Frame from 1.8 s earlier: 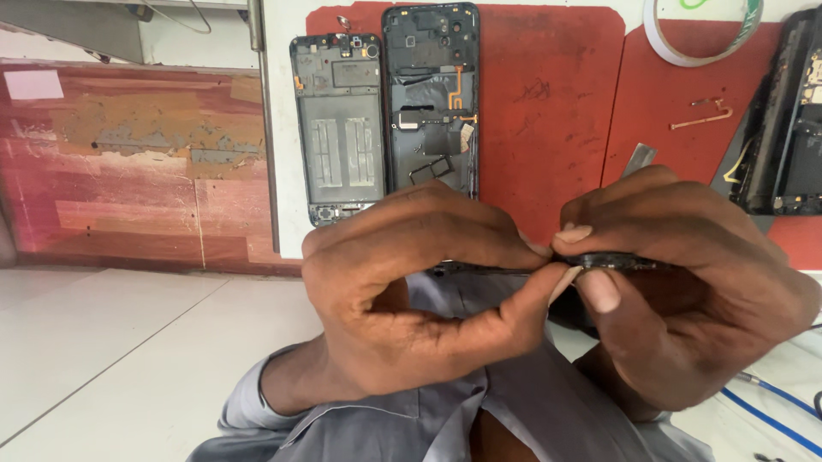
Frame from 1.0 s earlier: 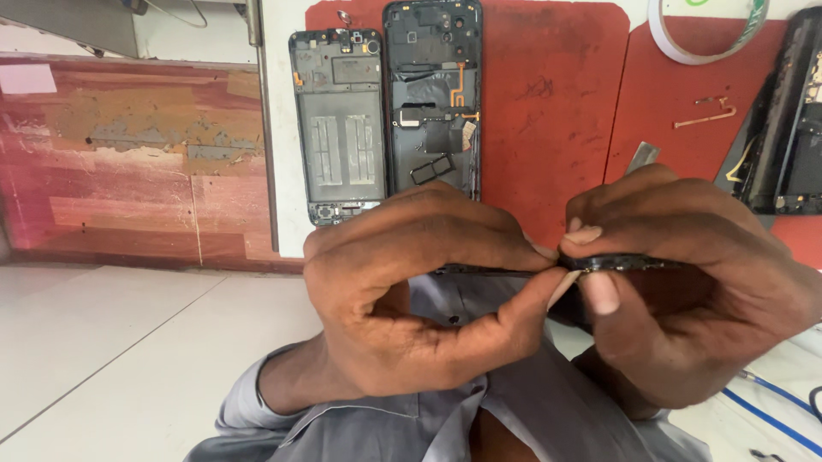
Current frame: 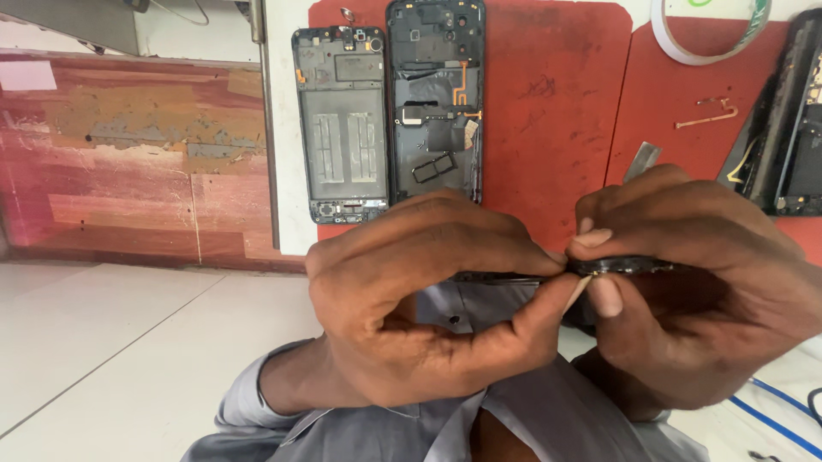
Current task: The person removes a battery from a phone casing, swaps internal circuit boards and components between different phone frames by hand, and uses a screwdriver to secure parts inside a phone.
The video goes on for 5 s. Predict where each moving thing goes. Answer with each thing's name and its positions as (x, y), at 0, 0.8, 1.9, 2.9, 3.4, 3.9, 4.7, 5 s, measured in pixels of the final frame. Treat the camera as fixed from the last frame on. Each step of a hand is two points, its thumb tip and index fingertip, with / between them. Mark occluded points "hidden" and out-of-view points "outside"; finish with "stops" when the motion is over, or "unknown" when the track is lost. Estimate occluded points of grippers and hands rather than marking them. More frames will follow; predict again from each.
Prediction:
opened phone with white battery and orange flex cables: (575, 271) (577, 271) (541, 254) (536, 258) (534, 264) (544, 240) (557, 238) (562, 233)
left hand: (568, 287)/(541, 251) (576, 289)/(537, 262) (518, 211)/(516, 187) (516, 205)/(505, 195) (532, 178)/(518, 167) (533, 161)/(534, 144) (494, 222)/(507, 200) (498, 225)/(502, 222)
right hand: (587, 264)/(602, 233) (582, 254)/(593, 233) (579, 194)/(569, 142) (551, 188)/(553, 141) (548, 186)/(545, 143) (575, 162)/(565, 113) (602, 154)/(592, 101) (606, 149)/(599, 99)

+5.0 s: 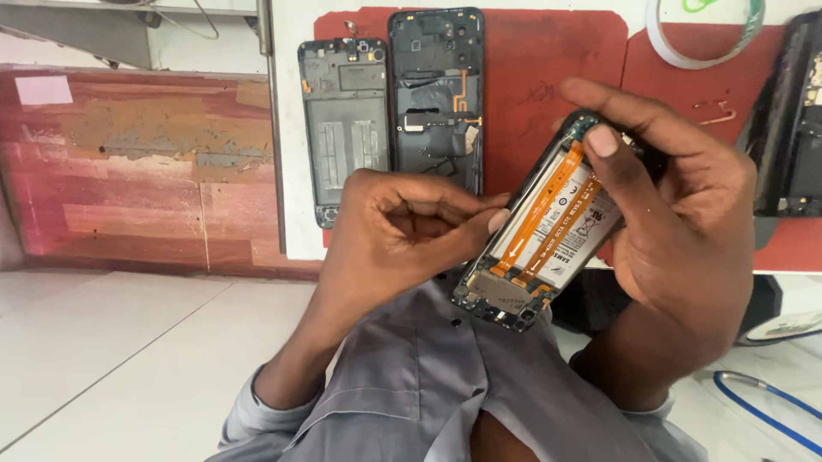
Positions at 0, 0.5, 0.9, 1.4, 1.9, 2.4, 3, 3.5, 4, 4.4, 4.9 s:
opened phone with white battery and orange flex cables: (555, 222) (544, 225) (538, 231) (534, 232) (527, 235) (530, 233) (531, 224) (537, 220) (560, 203) (576, 193) (495, 152)
left hand: (493, 218)/(496, 214) (502, 198)/(492, 203) (512, 191)/(508, 171) (515, 175)/(498, 182) (518, 167)/(493, 173) (520, 165)/(529, 105) (504, 164)/(499, 173) (503, 190)/(507, 162) (491, 224)/(523, 150) (491, 238)/(513, 159) (500, 225)/(481, 180)
right hand: (592, 138)/(584, 92) (582, 145)/(573, 102) (573, 151)/(566, 108) (568, 151)/(564, 106) (554, 154)/(551, 110) (553, 145)/(550, 98) (558, 138)/(556, 91) (564, 136)/(568, 95) (597, 114)/(607, 70) (615, 109)/(628, 65) (640, 102)/(607, 58)

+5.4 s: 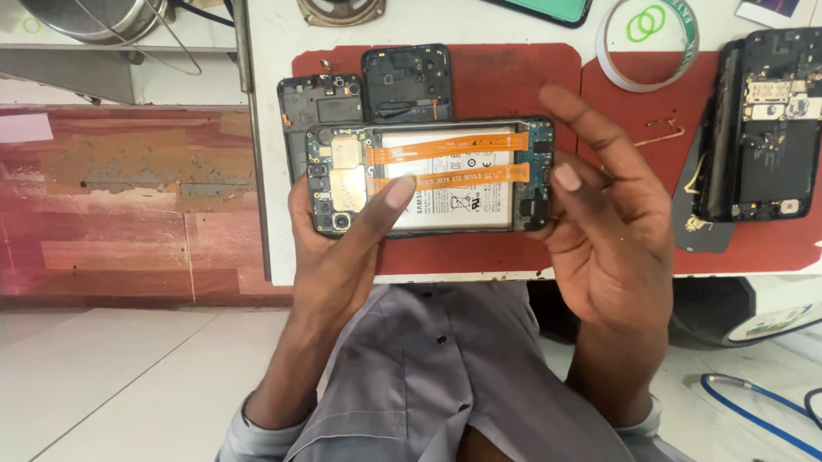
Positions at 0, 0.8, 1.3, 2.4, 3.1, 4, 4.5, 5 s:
opened phone with white battery and orange flex cables: (430, 177) (268, 246) (208, 214) (226, 182) (193, 243) (353, 240) (389, 253) (473, 216)
empty gray phone midframe: (319, 109) (319, 109) (319, 109) (319, 171) (317, 184) (449, 186) (494, 161) (587, 185)
left hand: (393, 200)/(369, 158) (188, 269)/(244, 106) (115, 205)/(192, 93) (147, 134)/(260, 53) (112, 204)/(314, 94) (284, 182)/(341, 167) (331, 177)/(409, 112) (455, 161)/(481, 156)
right hand: (569, 168)/(551, 109) (427, 296)/(410, 241) (517, 136)/(523, 118) (364, 273)/(358, 222) (381, 286)/(379, 261) (460, 313)/(471, 280) (533, 202)/(558, 164) (608, 207)/(643, 163)

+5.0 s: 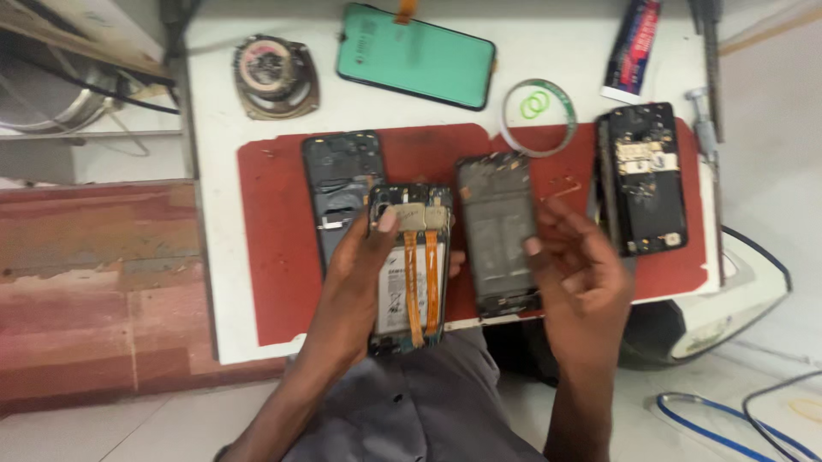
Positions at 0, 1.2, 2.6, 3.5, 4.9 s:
opened phone with white battery and orange flex cables: (410, 269) (462, 255) stops
empty gray phone midframe: (501, 235) (495, 243) (418, 300) (432, 313) (446, 333)
silver precision screwdriver: (705, 135) (705, 135) (726, 132) (532, 177) (504, 323)
left hand: (391, 220)/(418, 210) (419, 196)/(433, 136) (352, 169)/(454, 144) (388, 177)/(451, 157) (413, 197)/(466, 195)
right hand: (533, 247)/(556, 207) (538, 253)/(556, 200) (706, 141)/(734, 129) (503, 187)/(649, 128) (526, 381)/(498, 265)

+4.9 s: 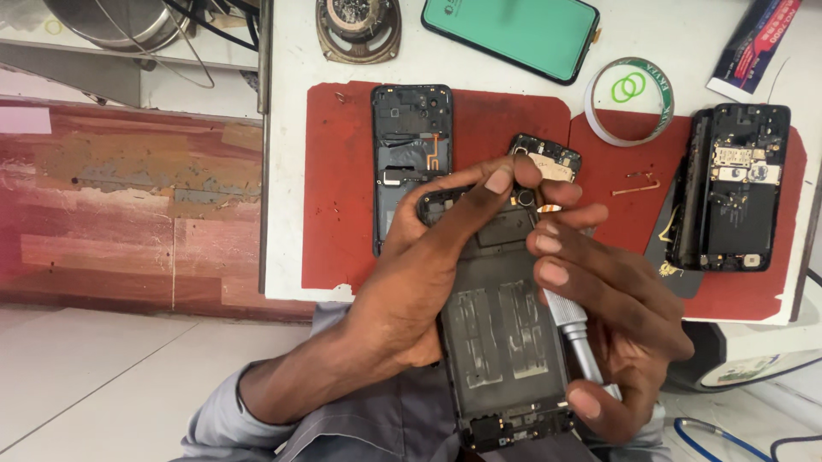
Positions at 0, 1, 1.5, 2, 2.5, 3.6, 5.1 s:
empty gray phone midframe: (498, 318) (492, 306) (465, 234) (492, 275) (492, 263) (494, 279) (444, 261)
silver precision screwdriver: (568, 318) (624, 243) (597, 253) (547, 246) (551, 239) (556, 269) (576, 295)
left hand: (494, 173)/(544, 180) (503, 182)/(560, 181) (518, 176)/(546, 158) (504, 170)/(565, 186) (503, 173)/(554, 179) (496, 182)/(548, 205) (484, 204)/(536, 178)
right hand: (576, 381)/(563, 259) (610, 276)/(635, 204) (553, 237)/(571, 197) (532, 235)/(554, 216) (536, 229)/(560, 207) (540, 246)/(565, 230) (517, 219)/(548, 220)

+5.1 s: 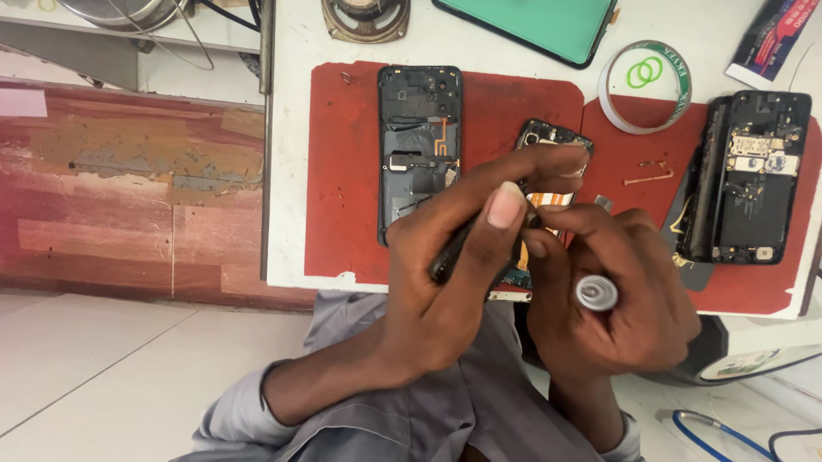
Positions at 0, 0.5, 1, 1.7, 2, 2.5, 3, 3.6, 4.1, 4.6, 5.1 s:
empty gray phone midframe: (456, 254) (488, 258) (478, 273) (415, 250) (431, 250) (437, 261) (430, 249) (711, 217) (673, 233) (676, 234) (702, 216)
silver precision screwdriver: (592, 290) (655, 223) (777, 180) outside outside outside outside outside stops
left hand: (501, 195)/(553, 169) (584, 251)/(587, 214) (518, 224)/(534, 209) (393, 168)/(409, 169) (395, 170)/(411, 171) (398, 170)/(412, 168) (406, 164)/(423, 165) (372, 138)/(394, 127) (458, 189)/(466, 167) (512, 220)/(518, 200) (559, 248)/(604, 243)
right hand: (531, 212)/(562, 213) (589, 228)/(591, 260) outside/(821, 216) outside outside outside outside (729, 233)/(714, 226) (695, 249)/(728, 236) (684, 249)/(708, 242) (591, 259)/(578, 238)

